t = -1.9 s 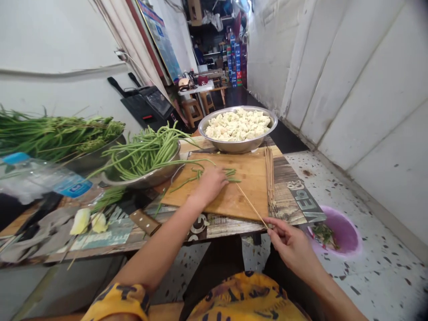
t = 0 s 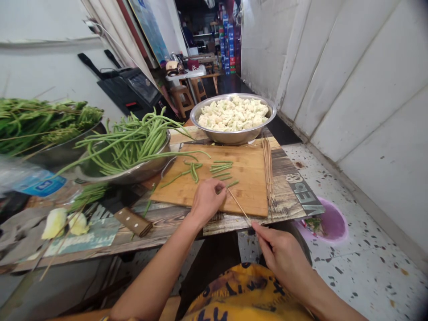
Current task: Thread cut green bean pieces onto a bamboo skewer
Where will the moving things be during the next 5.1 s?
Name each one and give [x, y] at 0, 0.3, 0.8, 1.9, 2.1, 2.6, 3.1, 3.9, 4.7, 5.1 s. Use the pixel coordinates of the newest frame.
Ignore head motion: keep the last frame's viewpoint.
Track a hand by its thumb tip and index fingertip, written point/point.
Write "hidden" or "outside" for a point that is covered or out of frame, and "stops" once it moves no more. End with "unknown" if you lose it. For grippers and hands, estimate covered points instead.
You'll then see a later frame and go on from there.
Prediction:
bamboo skewer: [239, 207] [238, 207] [236, 203] [239, 199] [238, 199] [238, 199] [237, 198] [237, 200] [234, 194] [230, 188]
cut green bean piece: [231, 185] [230, 185] [229, 182] [235, 193] [235, 193] [234, 194] [233, 193] [233, 194] [229, 188] [226, 177]
left hand: [224, 189]/[225, 191] [224, 190]/[225, 192] [223, 189]/[225, 190] [216, 174]/[218, 176] [218, 176]/[219, 178] stops
right hand: [260, 235]/[247, 225] [256, 231]/[244, 232] [250, 224]/[240, 229] [253, 221]/[243, 212] [253, 220]/[242, 210] [253, 220]/[242, 210] [251, 219]/[241, 209] [252, 219]/[239, 211] [246, 212]/[238, 214] [238, 197]/[233, 199]

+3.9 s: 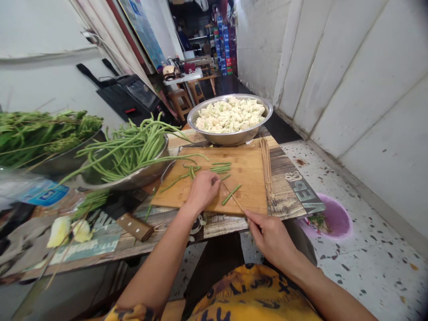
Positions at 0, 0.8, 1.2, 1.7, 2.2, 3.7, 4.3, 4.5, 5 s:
bamboo skewer: [236, 201] [233, 195] [229, 190] [236, 195] [236, 199] [235, 201] [229, 191] [233, 192] [240, 196]
cut green bean piece: [231, 195] [228, 189] [224, 178] [232, 190] [233, 194] [231, 195] [225, 183] [228, 186] [236, 190]
cut green bean piece: [225, 177] [223, 176] [224, 176] [230, 187] [230, 192] [229, 193] [223, 181] [227, 184] [234, 188]
cut green bean piece: [222, 172] [222, 172] [222, 172] [221, 172] [224, 180] [225, 180] [222, 179] [226, 182] [233, 186]
left hand: [218, 181]/[220, 184] [218, 180]/[220, 183] [218, 180]/[220, 183] [215, 173]/[217, 174] [219, 181]/[220, 184] [219, 181]/[220, 184] [215, 180]/[220, 182] [209, 172]/[214, 170] [216, 170]/[219, 170]
right hand: [251, 220]/[239, 212] [245, 212]/[238, 215] [237, 198]/[232, 200] [249, 211]/[240, 206] [252, 219]/[241, 212] [249, 220]/[237, 214] [238, 203]/[235, 204] [244, 206]/[238, 203] [253, 213]/[243, 208]

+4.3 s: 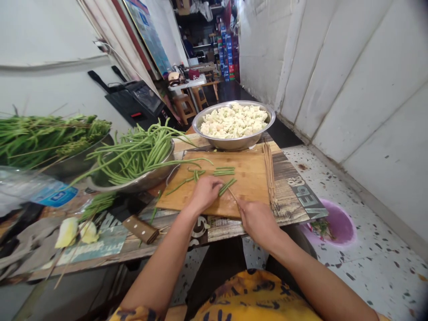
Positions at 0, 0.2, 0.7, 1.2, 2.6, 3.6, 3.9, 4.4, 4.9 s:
bamboo skewer: [233, 195] [237, 196] [243, 200] [243, 201] [240, 204] [241, 204] [241, 204] [239, 204] [237, 201]
cut green bean piece: [229, 187] [232, 191] [240, 194] [240, 196] [238, 199] [238, 200] [237, 200] [237, 200] [234, 195]
cut green bean piece: [227, 185] [231, 189] [238, 193] [239, 195] [236, 198] [236, 198] [236, 198] [235, 198] [232, 193]
cut green bean piece: [226, 184] [230, 187] [237, 191] [237, 192] [234, 196] [235, 196] [234, 197] [233, 196] [230, 191]
cut green bean piece: [225, 174] [225, 174] [228, 175] [232, 183] stops
left hand: [219, 184]/[223, 186] [213, 176]/[218, 175] [220, 175]/[222, 174] [224, 185]/[225, 187] [225, 186]/[226, 186] [224, 185]/[226, 189] stops
right hand: [242, 208]/[238, 209] [248, 211]/[241, 207] [256, 218]/[247, 213] [257, 221]/[248, 214] [256, 226]/[245, 217] [257, 226]/[246, 218] [255, 227]/[245, 219] [253, 225]/[243, 221] [249, 215]/[242, 217]

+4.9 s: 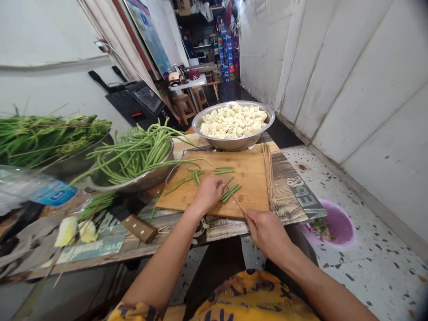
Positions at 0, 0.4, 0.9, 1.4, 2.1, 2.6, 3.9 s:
cut green bean piece: [229, 181] [227, 184] [235, 189] [232, 191] [231, 192] [231, 191] [231, 187]
cut green bean piece: [225, 171] [225, 171] [231, 182] [229, 181] [229, 180] [230, 181] [230, 185]
left hand: [223, 185]/[224, 190] [221, 180]/[224, 181] [223, 182]/[224, 185] [222, 183]/[224, 184] [221, 183]/[224, 185] [222, 183]/[224, 185] [217, 177]/[222, 177]
right hand: [247, 215]/[241, 217] [245, 211]/[241, 210] [255, 220]/[247, 220] [254, 223]/[244, 215] [254, 223]/[242, 215] [253, 222]/[242, 215] [251, 217]/[244, 211]

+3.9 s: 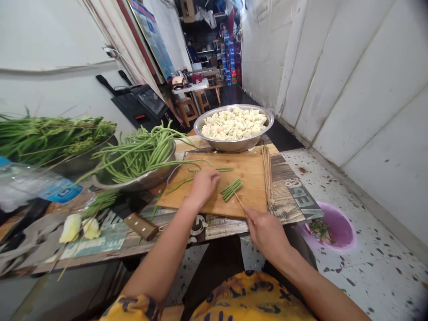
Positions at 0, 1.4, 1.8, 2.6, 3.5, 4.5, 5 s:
cut green bean piece: [229, 185] [228, 191] [227, 191] [227, 190] [225, 188] [237, 187] [232, 192]
cut green bean piece: [225, 170] [227, 182] [226, 182] [226, 181] [226, 181] [236, 185] [230, 191]
cut green bean piece: [225, 169] [225, 169] [225, 169] [225, 169] [225, 169] [227, 179] [228, 185]
left hand: [217, 177]/[221, 177] [219, 184]/[221, 186] stops
right hand: [249, 216]/[242, 211] [250, 223]/[240, 215] [248, 221]/[239, 213] [247, 220]/[238, 216] [244, 218]/[236, 213] [257, 221]/[248, 215] [253, 226]/[244, 216]

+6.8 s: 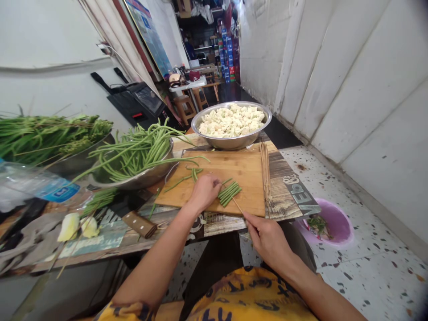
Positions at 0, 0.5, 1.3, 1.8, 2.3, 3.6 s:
cut green bean piece: [195, 174] [195, 174] [195, 174] [195, 174] [194, 180] [229, 182]
left hand: [219, 184]/[222, 186] [219, 184]/[222, 186] [177, 178]/[179, 175] [187, 177]/[191, 177] [193, 182]/[195, 179] [223, 183]/[225, 186]
right hand: [248, 222]/[239, 214] [247, 216]/[237, 212] [250, 216]/[241, 209] [250, 216]/[242, 209] [252, 216]/[244, 206] [257, 223]/[248, 214]

